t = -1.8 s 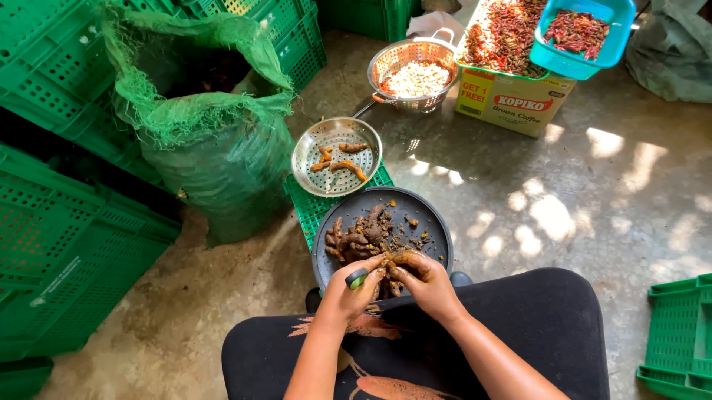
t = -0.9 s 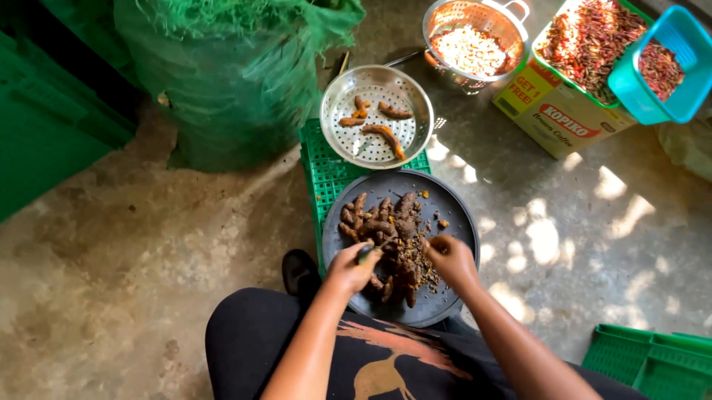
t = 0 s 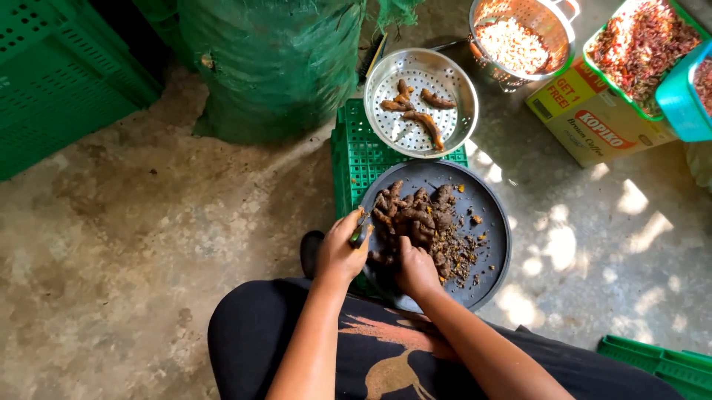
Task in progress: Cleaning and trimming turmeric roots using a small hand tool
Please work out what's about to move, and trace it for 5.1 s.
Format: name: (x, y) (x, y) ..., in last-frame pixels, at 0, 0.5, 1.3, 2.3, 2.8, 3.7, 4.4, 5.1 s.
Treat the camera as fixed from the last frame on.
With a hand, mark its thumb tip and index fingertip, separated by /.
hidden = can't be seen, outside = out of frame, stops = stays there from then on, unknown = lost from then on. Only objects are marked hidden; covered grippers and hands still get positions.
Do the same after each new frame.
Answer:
small knife with green and black handle: (357, 236) (357, 240) (480, 302) (471, 282) (462, 269) (443, 261) (423, 257) (472, 280)
large knobbly turmeric root cluster: (421, 258) (432, 272) (516, 287) (523, 297) (515, 291) (523, 290) (499, 277) (517, 292)
left hand: (371, 226)/(363, 209) (376, 235)/(370, 222) (497, 306)/(489, 301) (477, 291)/(469, 286) (468, 278)/(463, 277) (461, 272)/(454, 265) (421, 267)/(417, 253) (478, 289)/(468, 285)
right hand: (394, 267)/(404, 242) (439, 256)/(443, 239) (547, 270)/(514, 249) (556, 269)/(513, 265) (534, 267)/(510, 276) (550, 269)/(510, 256) (523, 269)/(492, 257) (543, 268)/(500, 270)

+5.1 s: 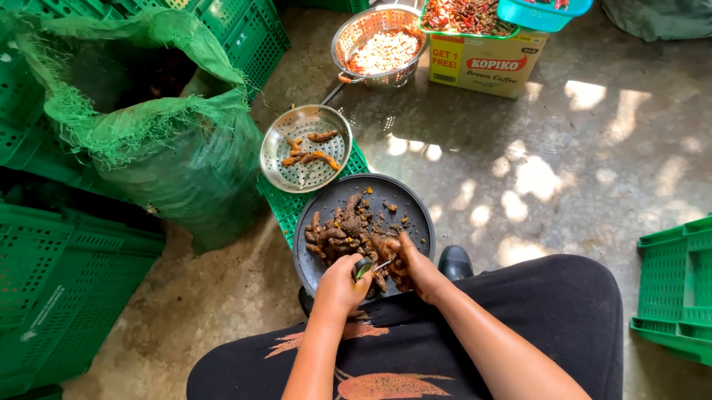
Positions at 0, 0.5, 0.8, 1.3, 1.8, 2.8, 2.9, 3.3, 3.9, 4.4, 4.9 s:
small knife with green and black handle: (365, 268) (361, 265) (332, 245) (323, 231) (329, 232) (321, 231) (323, 236) (344, 241) (334, 231) (346, 229) (342, 235)
large knobbly turmeric root cluster: (393, 260) (394, 266) (391, 268) (384, 269) (383, 269) (382, 267) (388, 262) (386, 267) (382, 269) (385, 267) (386, 273)
left hand: (372, 273)/(365, 274) (373, 276)/(363, 275) (347, 249)/(325, 233) (341, 244)/(316, 223) (344, 247)/(321, 225) (342, 247)/(317, 229) (351, 248)/(324, 232) (366, 254)/(344, 239) (347, 243)/(327, 227) (358, 246)/(335, 227) (363, 248)/(339, 233)
right hand: (404, 229)/(382, 249) (400, 236)/(388, 242) (395, 239)/(380, 252) (394, 246)/(378, 253) (392, 242)/(381, 267) (390, 241)/(385, 269) (392, 238)/(385, 258) (388, 244)/(381, 262) (388, 250)/(383, 248) (397, 255)/(389, 247) (389, 263)/(382, 249)

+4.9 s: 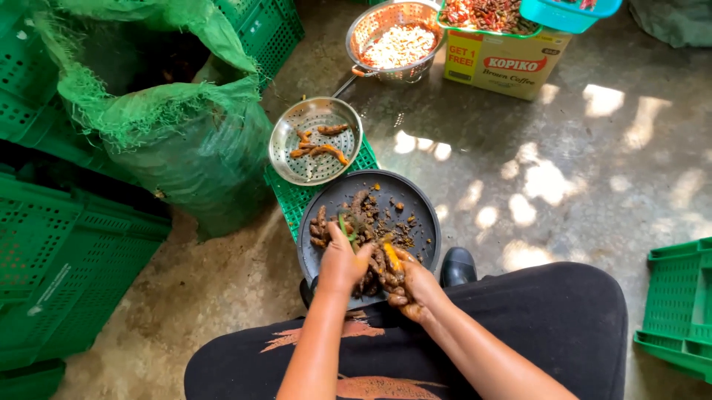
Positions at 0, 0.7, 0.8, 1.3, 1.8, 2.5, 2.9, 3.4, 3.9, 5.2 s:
small knife with green and black handle: (348, 231) (360, 234) (372, 247) (338, 230) (361, 241) (352, 240) (342, 222) (366, 244) (355, 239) (334, 229)
large knobbly turmeric root cluster: (390, 271) (396, 267) (400, 268) (393, 265) (401, 260) (399, 262) (391, 270) (399, 266) (392, 270) (392, 265)
left hand: (368, 245)/(345, 229) (383, 251)/(359, 231) (388, 267)/(365, 242) (366, 242)/(326, 218) (378, 265)/(357, 237) (376, 259)/(355, 237) (361, 233)/(343, 219) (384, 266)/(355, 239) (374, 257)/(352, 239) (363, 242)/(339, 223)
right hand: (393, 261)/(388, 247) (398, 253)/(390, 252) (397, 261)/(392, 251) (403, 244)/(395, 247) (412, 236)/(402, 237) (411, 233)/(398, 255) (403, 244)/(379, 255) (411, 241)/(386, 242) (401, 248)/(389, 259) (405, 236)/(375, 246)

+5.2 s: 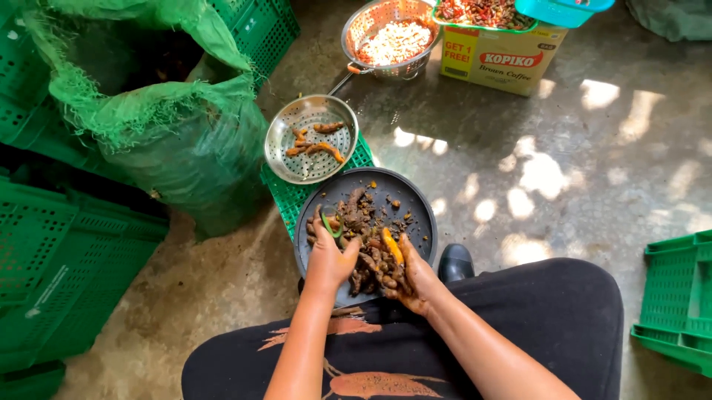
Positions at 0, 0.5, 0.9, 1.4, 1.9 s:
small knife with green and black handle: (330, 227) (357, 243) (355, 243) (317, 226) (359, 238)
left hand: (359, 239)/(335, 220) (376, 267)/(355, 245) (373, 266)/(346, 241) (342, 238)/(320, 226) (379, 253)/(357, 235)
right hand: (402, 233)/(371, 243) (412, 230)/(387, 236) (422, 226)/(385, 228) (414, 223)/(381, 222) (413, 237)/(378, 258)

